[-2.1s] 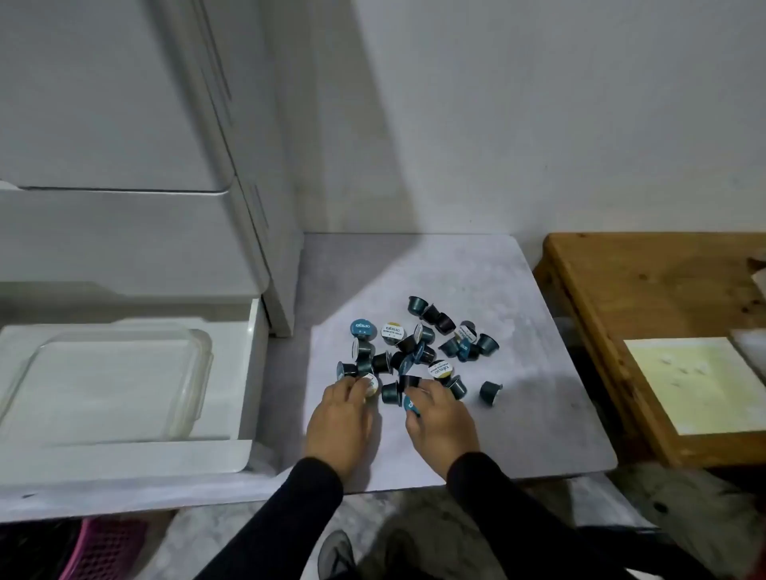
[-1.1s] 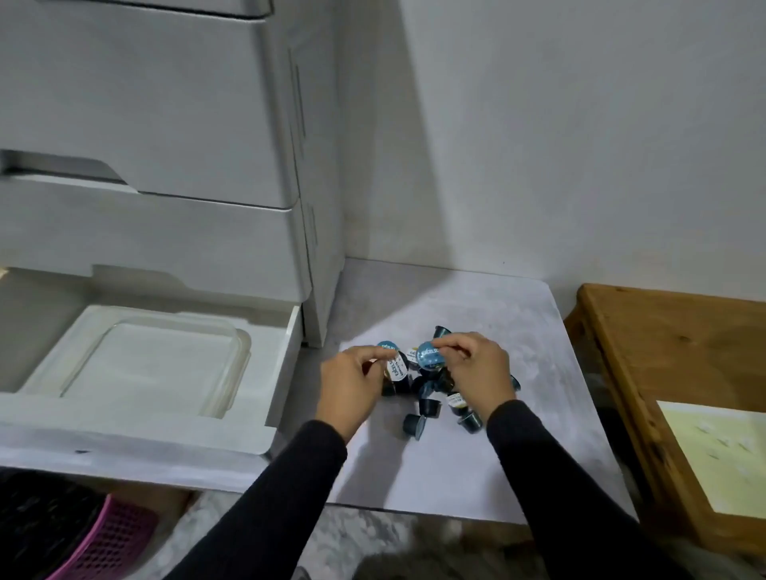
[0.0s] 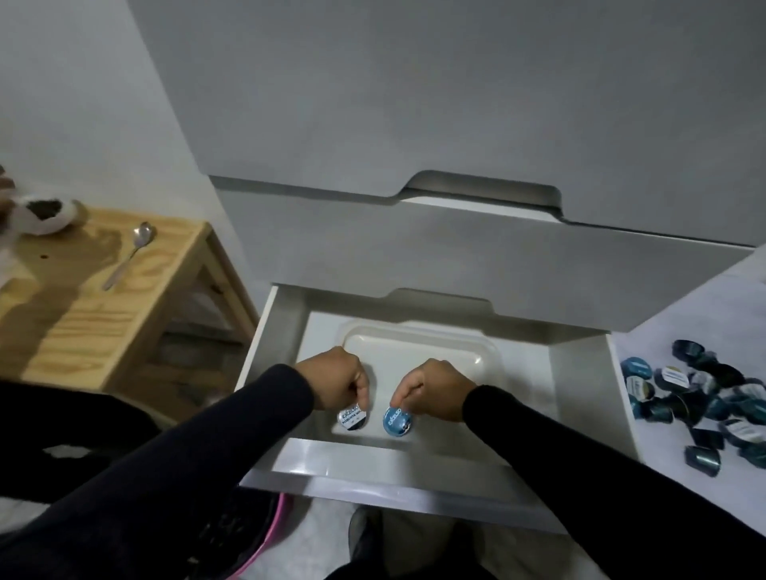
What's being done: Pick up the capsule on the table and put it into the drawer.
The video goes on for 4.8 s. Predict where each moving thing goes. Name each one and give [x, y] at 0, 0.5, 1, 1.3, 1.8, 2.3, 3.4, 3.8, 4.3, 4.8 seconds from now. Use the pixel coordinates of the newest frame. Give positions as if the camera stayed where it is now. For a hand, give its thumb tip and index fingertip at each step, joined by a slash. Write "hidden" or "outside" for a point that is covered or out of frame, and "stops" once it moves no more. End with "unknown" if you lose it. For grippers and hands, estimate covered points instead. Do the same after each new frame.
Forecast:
white-lidded coffee capsule: [352, 416] [339, 427] [333, 424] stops
blue-lidded coffee capsule: [397, 420] [369, 429] [360, 427] stops
blue-lidded coffee capsule: [634, 409] [634, 409] [634, 409] [634, 409] [634, 409] [634, 409] [660, 448] [680, 460] outside [464, 408]
blue-lidded coffee capsule: [703, 459] [703, 459] [703, 459] [703, 459] [703, 459] [703, 459] [693, 466] [692, 465] outside [509, 413]
left hand: [350, 393]/[365, 408] [336, 397]/[346, 412] [355, 382]/[356, 375] [375, 360]/[368, 331] [520, 402]/[510, 361] [760, 497]/[748, 463] [697, 454]/[665, 424] [668, 456]/[682, 447] outside [454, 394]/[477, 393]
right hand: [407, 404]/[393, 406] [389, 414]/[377, 410] [372, 399]/[374, 384] [399, 387]/[406, 371] [568, 402]/[572, 381] [746, 488]/[749, 463] [711, 465]/[690, 448] [712, 465]/[695, 452] outside [525, 395]/[511, 396]

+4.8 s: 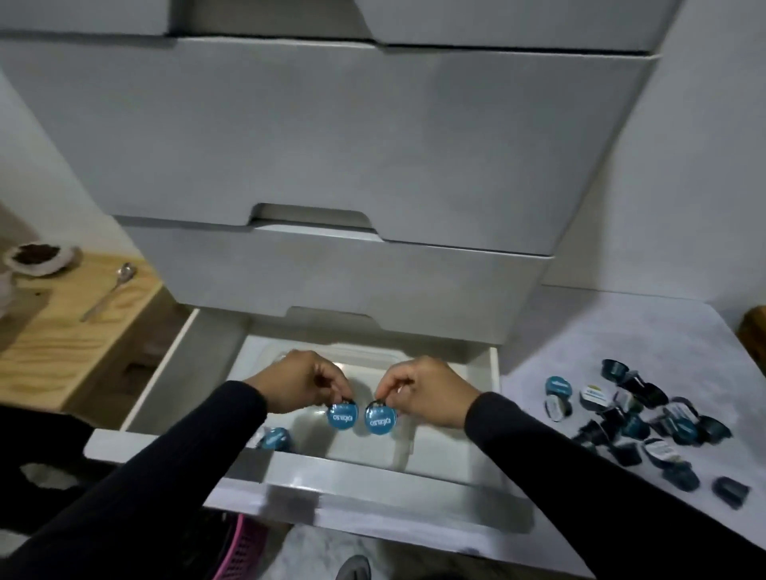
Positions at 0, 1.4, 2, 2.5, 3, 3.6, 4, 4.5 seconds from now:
blue-lidded coffee capsule: [342, 414] [293, 444] stops
blue-lidded coffee capsule: [379, 417] [320, 447] stops
blue-lidded coffee capsule: [564, 435] [564, 435] [564, 435] [564, 435] [564, 435] [568, 441] [567, 455] [607, 453]
blue-lidded coffee capsule: [681, 476] [681, 476] [681, 476] [681, 476] [681, 476] [652, 472] [659, 488] [656, 451]
left hand: [335, 401]/[353, 399] [297, 401]/[303, 387] [326, 376]/[319, 337] [523, 406]/[510, 370] [625, 544]/[604, 486] [603, 446]/[589, 423] [577, 463]/[583, 452] [609, 441]/[635, 439]
right hand: [391, 399]/[377, 400] [314, 407]/[324, 396] [362, 392]/[372, 384] [556, 408]/[557, 425] [701, 499]/[706, 481] [664, 502]/[656, 482] [665, 492]/[665, 484] [692, 449]/[680, 442]

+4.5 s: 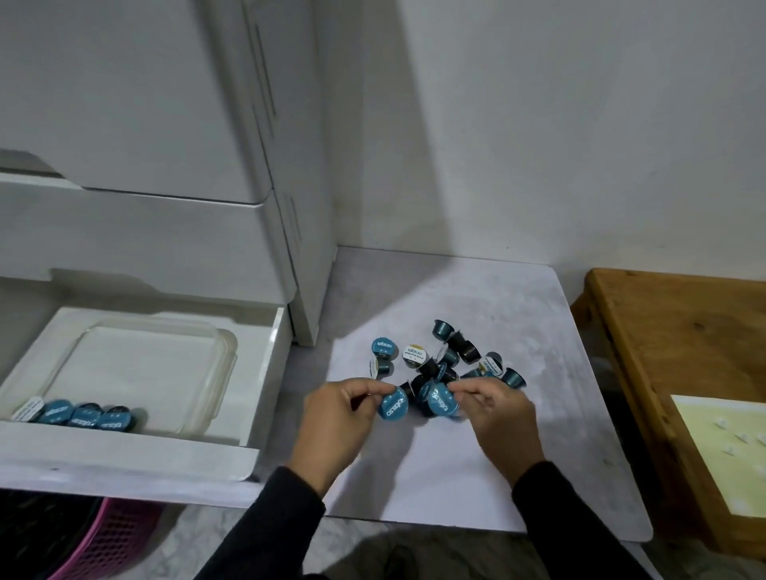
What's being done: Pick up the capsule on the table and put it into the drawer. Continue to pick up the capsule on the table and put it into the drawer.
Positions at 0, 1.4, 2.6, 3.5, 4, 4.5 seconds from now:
blue-lidded coffee capsule: [393, 404] hidden [133, 421] stops
blue-lidded coffee capsule: [440, 399] [157, 423] [163, 422] stops
blue-lidded coffee capsule: [399, 386] [399, 386] hidden [418, 383] [395, 389] [391, 372]
white-lidded coffee capsule: [503, 426] [503, 426] [503, 426] [499, 432] [496, 441] [497, 443]
left hand: [374, 392]/[395, 388] [120, 396]/[132, 397] [321, 370]/[311, 340] [427, 416]/[423, 396] [395, 406]/[401, 405] [393, 378]/[397, 379]
right hand: [460, 395]/[448, 389] [147, 403]/[150, 390] [366, 357]/[382, 351] [513, 441]/[495, 416] [505, 436]/[489, 423] [505, 434]/[494, 417]

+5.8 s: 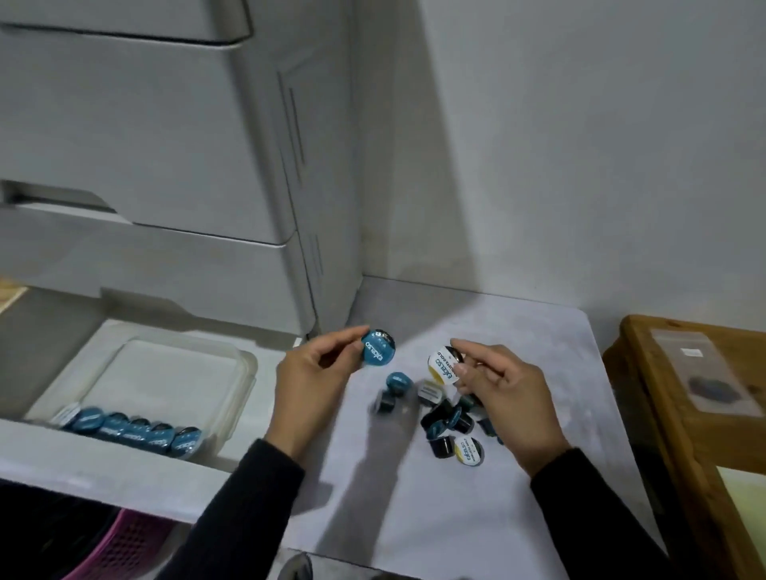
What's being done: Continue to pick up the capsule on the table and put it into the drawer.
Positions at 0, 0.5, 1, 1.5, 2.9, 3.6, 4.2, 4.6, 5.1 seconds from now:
blue-lidded coffee capsule: [377, 347] [152, 350] [89, 386] [84, 396] [74, 390] stops
white-lidded coffee capsule: [445, 365] [153, 346] [97, 383] [79, 394] hidden [92, 394] stops
white-lidded coffee capsule: [385, 403] [385, 403] [385, 403] [385, 403] [385, 403] [385, 403] [379, 401] [387, 407] [403, 416]
left hand: [360, 343]/[370, 328] [143, 328]/[157, 332] [86, 362]/[96, 376] [75, 370]/[84, 382] [59, 337]/[70, 300] [370, 475]/[366, 420] [350, 415]/[377, 378] [388, 413]/[397, 401] [395, 411]/[406, 405]
right hand: [456, 368]/[450, 341] [195, 338]/[160, 337] [126, 371]/[106, 374] [105, 386]/[81, 384] [109, 367]/[140, 358] [429, 488]/[448, 487] [442, 470]/[445, 438] [452, 453]/[447, 431] [477, 461]/[465, 449]

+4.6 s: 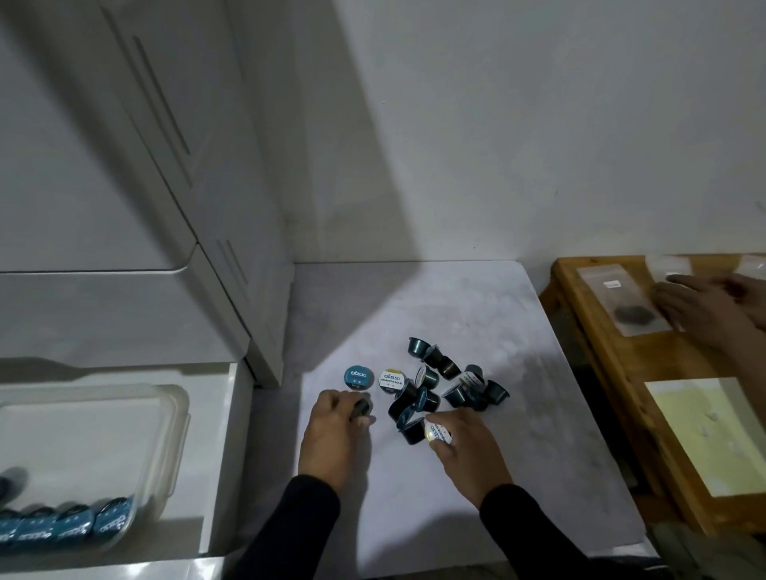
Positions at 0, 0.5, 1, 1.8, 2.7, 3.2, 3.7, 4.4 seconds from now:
white-lidded coffee capsule: [361, 408] [381, 416] [356, 406] outside [13, 490] stops
white-lidded coffee capsule: [437, 432] [444, 443] [415, 399] [34, 469] [47, 489] stops
left hand: [364, 416]/[371, 402] [372, 414]/[384, 406] [334, 400]/[350, 393] outside outside/[1, 475] outside outside [288, 443]/[273, 399]
right hand: [437, 440]/[427, 418] [462, 442]/[449, 433] [438, 393]/[421, 392] [46, 456]/[5, 468] [72, 478]/[43, 477] [23, 459]/[64, 422] outside/[39, 443] [331, 412]/[347, 393]

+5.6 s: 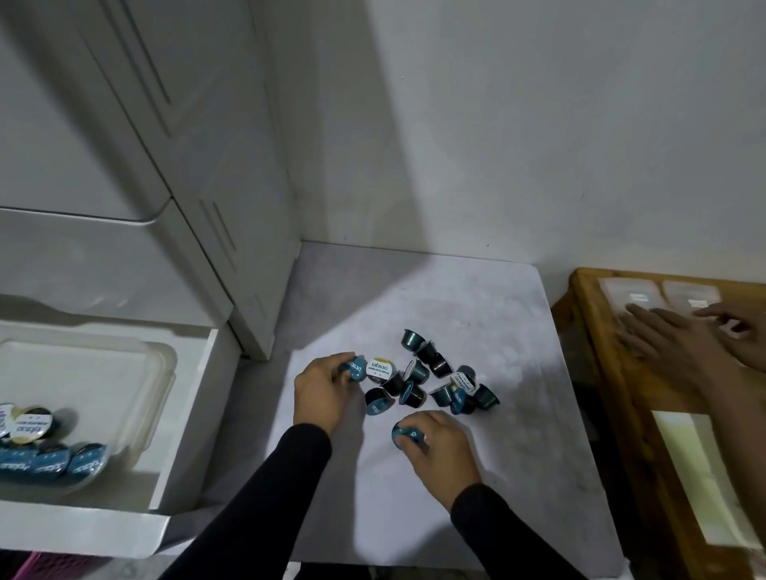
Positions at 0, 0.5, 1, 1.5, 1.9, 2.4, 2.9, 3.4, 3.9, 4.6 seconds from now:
blue-lidded coffee capsule: [354, 368] [357, 368] [138, 375] [56, 402] [62, 425] stops
blue-lidded coffee capsule: [407, 435] [397, 400] [204, 373] [99, 398] [107, 421] [94, 426] stops
blue-lidded coffee capsule: [378, 402] [378, 402] [378, 402] [378, 402] [378, 402] [378, 402] [378, 402] [380, 402] [381, 401] [385, 419]
blue-lidded coffee capsule: [413, 395] [413, 395] [413, 395] [413, 395] [413, 395] [413, 395] [413, 395] [413, 394] [413, 393] [411, 418]
left hand: [343, 378]/[356, 360] [331, 351]/[359, 351] [135, 346]/[153, 358] [39, 382]/[59, 390] [50, 398]/[67, 408] [51, 394]/[72, 391] [6, 386]/[14, 343] [211, 415]/[220, 365] [374, 417]/[384, 389] [373, 421]/[395, 406]
right hand: [400, 440]/[398, 432] [417, 384]/[400, 384] [217, 348]/[186, 355] [101, 375]/[68, 390] [101, 393]/[87, 404] [74, 402]/[86, 386] [38, 392]/[75, 363] [240, 416]/[277, 383] [410, 423]/[409, 401] [433, 421]/[420, 418]

